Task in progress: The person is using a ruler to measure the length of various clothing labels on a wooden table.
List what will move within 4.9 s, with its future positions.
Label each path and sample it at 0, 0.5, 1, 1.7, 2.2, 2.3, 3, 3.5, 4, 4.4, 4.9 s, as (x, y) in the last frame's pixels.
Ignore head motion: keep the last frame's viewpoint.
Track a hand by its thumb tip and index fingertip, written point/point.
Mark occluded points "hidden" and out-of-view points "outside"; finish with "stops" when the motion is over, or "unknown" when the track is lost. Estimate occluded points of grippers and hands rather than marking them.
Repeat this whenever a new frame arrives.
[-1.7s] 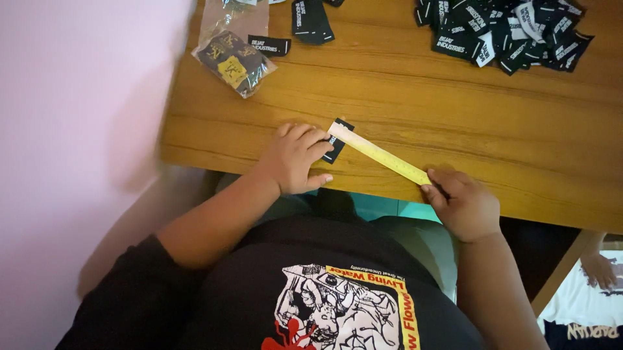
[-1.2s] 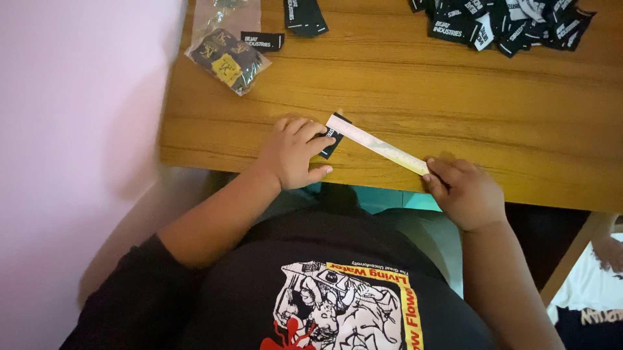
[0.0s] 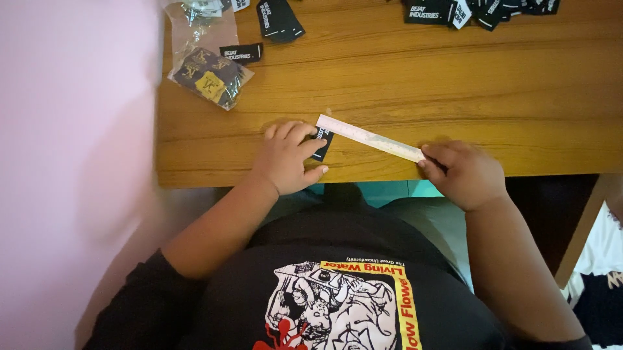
metal ruler: (386, 145) (387, 145) (386, 144) (385, 145) (387, 146) (387, 146) (388, 132) (374, 155) (377, 147) (378, 134) (380, 116)
black clothing label: (322, 139) (322, 139) (322, 139) (321, 140) (318, 146) (317, 147) (281, 123) (305, 141) (310, 141) (310, 158) (301, 160)
left hand: (323, 169)/(325, 144) (322, 170)/(325, 144) (321, 168)/(324, 142) (321, 170)/(324, 142) (306, 194)/(314, 162) (304, 196)/(314, 163) (265, 127)/(265, 123) (285, 161)/(276, 143) (300, 182)/(304, 157) (302, 188)/(297, 171) (286, 162)/(286, 159)
right hand: (417, 161)/(422, 148) (419, 164)/(422, 146) (417, 162)/(423, 146) (416, 163)/(422, 148) (417, 165)/(422, 147) (419, 164)/(422, 146) (420, 162)/(432, 141) (410, 174)/(409, 152) (409, 169)/(415, 149) (410, 161)/(417, 143) (309, 182)/(300, 146)

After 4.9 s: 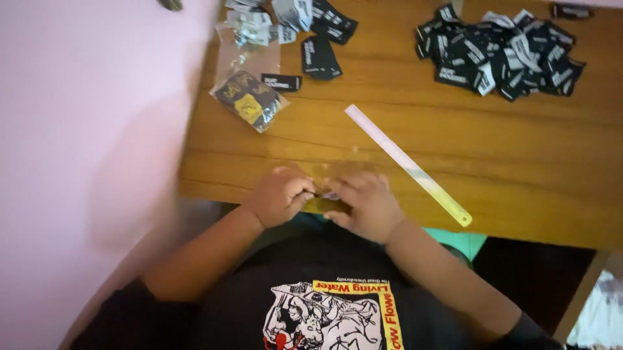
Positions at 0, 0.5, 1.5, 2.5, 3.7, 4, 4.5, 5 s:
metal ruler: (408, 164) (408, 164) (437, 185) (434, 173) (401, 188) stops
black clothing label: (326, 193) (422, 77) (464, 73) stops
black clothing label: (281, 83) (281, 83) (281, 83) (350, 156) (340, 182) stops
left hand: (314, 194)/(313, 191) (313, 206)/(316, 184) (311, 178)/(312, 167) (344, 174)/(343, 170) (333, 196)/(342, 182) stops
right hand: (330, 216)/(327, 181) (419, 65)/(420, 78) (447, 239)/(451, 204) (437, 235)/(444, 190) (426, 210)/(426, 194) (429, 209)/(429, 197) stops

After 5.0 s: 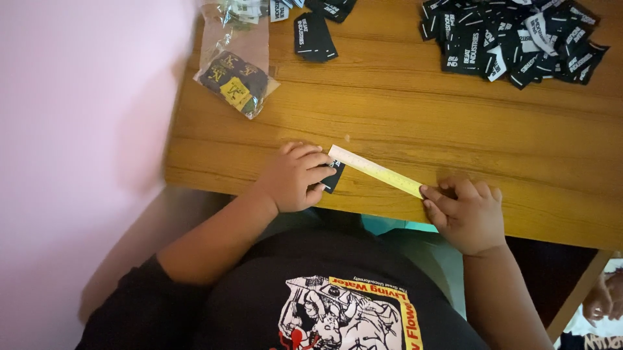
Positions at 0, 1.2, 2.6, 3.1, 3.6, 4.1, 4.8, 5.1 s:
metal ruler: (396, 181) (396, 181) (392, 177) (389, 176) (388, 176) (387, 176) (386, 177) (397, 166)
black clothing label: (333, 172) (331, 172) (342, 162) (341, 163) (341, 163) (342, 163) (343, 161) (346, 157)
left hand: (323, 189)/(331, 173) (321, 188)/(331, 172) (327, 190)/(333, 165) (327, 191)/(332, 165) (327, 191)/(333, 163) (327, 192)/(333, 164) (328, 192)/(333, 163) (326, 192)/(335, 156)
right hand: (428, 200)/(426, 189) (428, 202)/(428, 192) (426, 199)/(424, 184) (424, 199)/(419, 183) (424, 200)/(418, 184) (423, 201)/(416, 182) (422, 202)/(415, 185) (432, 197)/(431, 179)

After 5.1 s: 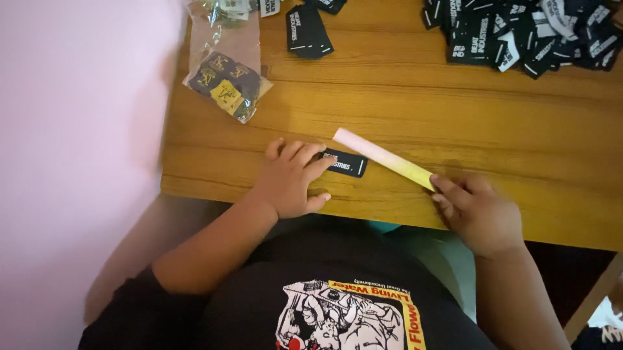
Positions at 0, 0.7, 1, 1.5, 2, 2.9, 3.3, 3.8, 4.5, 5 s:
metal ruler: (401, 166) (411, 187) (409, 184) (399, 196) (398, 196) (401, 195) (401, 194) (401, 195) (397, 198) (394, 201)
black clothing label: (344, 162) (342, 170) (345, 170) (344, 170) (346, 168) (344, 170) (343, 171) (343, 173) (337, 176) (335, 179)
left hand: (326, 198)/(333, 159) (322, 208)/(335, 181) (325, 210)/(335, 182) (324, 208)/(336, 181) (323, 208)/(335, 180) (325, 208)/(335, 181) (324, 207)/(333, 184) (325, 209)/(333, 183) (323, 209)/(338, 176) (323, 210)/(341, 176)
right hand: (439, 199)/(438, 180) (442, 220)/(445, 203) (440, 225)/(442, 207) (424, 239)/(431, 218) (424, 240)/(432, 220) (430, 243)/(433, 221) (432, 244)/(435, 220) (431, 241)/(433, 219) (428, 241)/(430, 220) (422, 242)/(425, 221)

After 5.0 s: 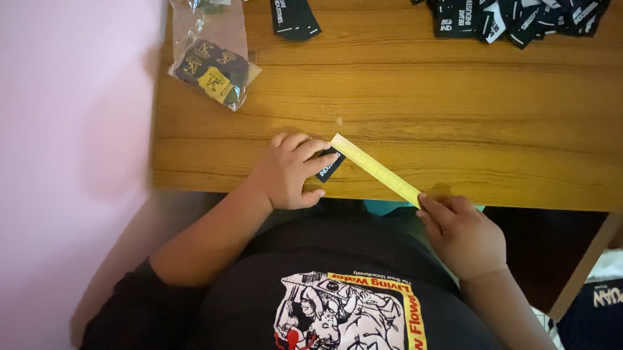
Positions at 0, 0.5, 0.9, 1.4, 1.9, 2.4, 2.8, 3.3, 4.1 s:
metal ruler: (390, 180) (391, 180) (390, 179) (389, 179) (389, 178) (420, 145) (314, 143) outside (444, 133)
left hand: (321, 193)/(337, 158) (321, 193)/(336, 158) (321, 193)/(334, 158) (320, 192)/(336, 157) (325, 199)/(335, 160) (328, 177)/(325, 164) (324, 183)/(328, 161) (318, 169)/(319, 158) (290, 87)/(285, 78)
right hand: (421, 218)/(422, 197) (420, 220)/(425, 198) (420, 219)/(424, 197) (417, 222)/(424, 202) (418, 213)/(422, 197) (431, 195)/(454, 182) (344, 170)/(347, 147) outside/(523, 16) (469, 157)/(480, 146)

